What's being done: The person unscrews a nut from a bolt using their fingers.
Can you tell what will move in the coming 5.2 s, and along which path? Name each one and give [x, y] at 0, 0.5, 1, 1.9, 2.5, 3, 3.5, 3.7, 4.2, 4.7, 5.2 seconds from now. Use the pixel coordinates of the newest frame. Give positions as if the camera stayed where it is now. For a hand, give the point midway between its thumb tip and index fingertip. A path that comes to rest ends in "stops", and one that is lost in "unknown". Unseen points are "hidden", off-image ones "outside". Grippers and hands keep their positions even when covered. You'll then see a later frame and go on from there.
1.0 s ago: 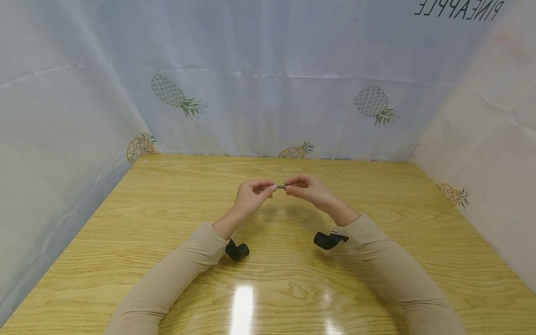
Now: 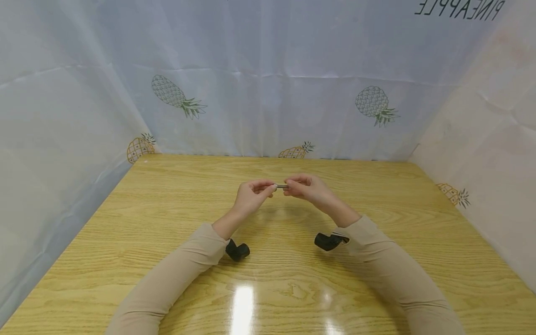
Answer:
silver metal bolt: [281, 187] [280, 187] [281, 188] [278, 192] [275, 198] [273, 202] [270, 207] stops
small silver nut: [289, 187] [287, 187] [289, 188] [293, 192] [298, 196] [300, 200] [300, 203] [300, 204] stops
left hand: [275, 185] [274, 186] [274, 186] [272, 192] [269, 198] [267, 202] [265, 206] [265, 207] stops
right hand: [284, 184] [286, 187] [287, 187] [293, 194] [298, 196] [301, 200] [301, 202] [301, 203] stops

